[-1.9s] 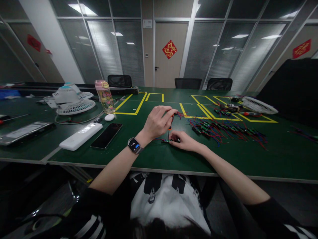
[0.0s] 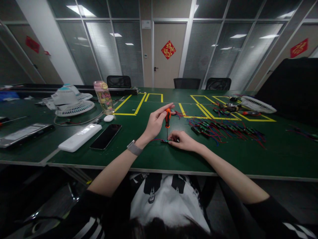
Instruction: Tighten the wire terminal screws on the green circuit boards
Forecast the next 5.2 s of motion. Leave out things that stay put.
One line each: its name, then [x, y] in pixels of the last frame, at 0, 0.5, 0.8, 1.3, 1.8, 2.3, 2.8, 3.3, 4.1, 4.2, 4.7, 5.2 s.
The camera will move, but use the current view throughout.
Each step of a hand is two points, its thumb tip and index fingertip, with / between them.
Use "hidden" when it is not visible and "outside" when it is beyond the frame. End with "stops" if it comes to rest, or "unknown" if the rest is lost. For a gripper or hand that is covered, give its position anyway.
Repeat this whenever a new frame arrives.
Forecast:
left hand: [167, 111]/[175, 105] [171, 113]/[176, 106] [170, 112]/[177, 106] [170, 113]/[176, 106] [173, 115]/[176, 107] [172, 113]/[175, 108] [173, 115]/[175, 107] [173, 115]/[176, 108] [168, 112]/[175, 104] [171, 113]/[174, 105] stops

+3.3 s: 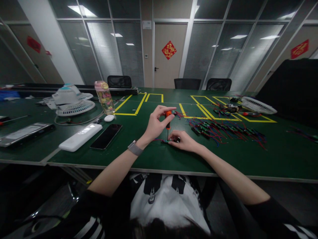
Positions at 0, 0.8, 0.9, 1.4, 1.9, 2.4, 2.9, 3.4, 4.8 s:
orange and black screwdriver: [168, 123] [168, 123] [169, 123] [169, 123] [169, 123] [169, 123] [164, 119] [156, 111] [161, 130]
left hand: [174, 115]/[176, 109] [169, 112]/[176, 105] [171, 113]/[175, 106] [172, 113]/[175, 106] [172, 114]/[175, 105] [173, 115]/[175, 106] [168, 111]/[165, 104] [152, 101]/[152, 92] [165, 137]/[165, 137]
right hand: [169, 143]/[169, 141] [170, 144]/[169, 142] [169, 143]/[169, 142] [170, 144]/[169, 142] [169, 144]/[169, 142] [169, 144]/[169, 142] [168, 142]/[168, 139] [170, 135]/[170, 136] [171, 135]/[170, 136]

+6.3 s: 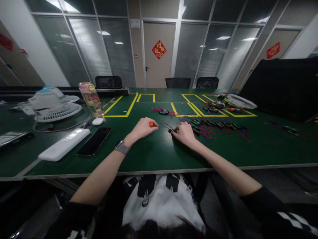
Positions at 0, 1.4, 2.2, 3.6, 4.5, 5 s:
orange and black screwdriver: [152, 124] [147, 122] [156, 129] [150, 125] [157, 119] [158, 119]
green circuit board with wires: hidden hidden [163, 134] [157, 136] stops
left hand: [158, 128]/[158, 128] [164, 121]/[163, 122] [161, 135]/[159, 132] [144, 101]/[145, 115] [163, 105]/[164, 110] [164, 108]/[169, 108]
right hand: [172, 132]/[176, 132] [180, 128]/[181, 127] [161, 136]/[160, 135] [160, 137]/[158, 136] stops

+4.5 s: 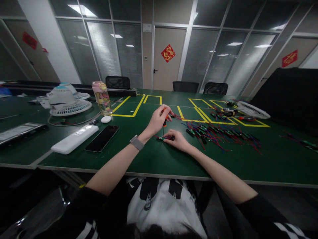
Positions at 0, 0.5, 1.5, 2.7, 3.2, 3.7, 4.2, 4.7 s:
left hand: [172, 108]/[173, 114] [173, 112]/[178, 112] [171, 115]/[175, 112] [174, 116]/[177, 111] [170, 114]/[173, 110] [173, 115]/[174, 114] [174, 117]/[174, 112] [172, 113]/[171, 113]

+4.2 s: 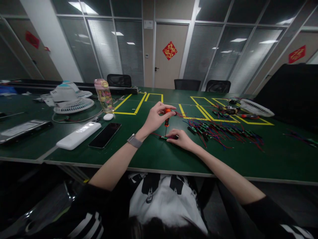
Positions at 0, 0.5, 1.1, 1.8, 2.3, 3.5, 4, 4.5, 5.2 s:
left hand: [175, 113]/[175, 109] [173, 110]/[172, 109] [169, 109]/[170, 108] [171, 111]/[172, 107] [170, 109]/[172, 107] [168, 108]/[172, 104] [169, 110]/[172, 104] [169, 110]/[170, 105] [167, 107]/[171, 103]

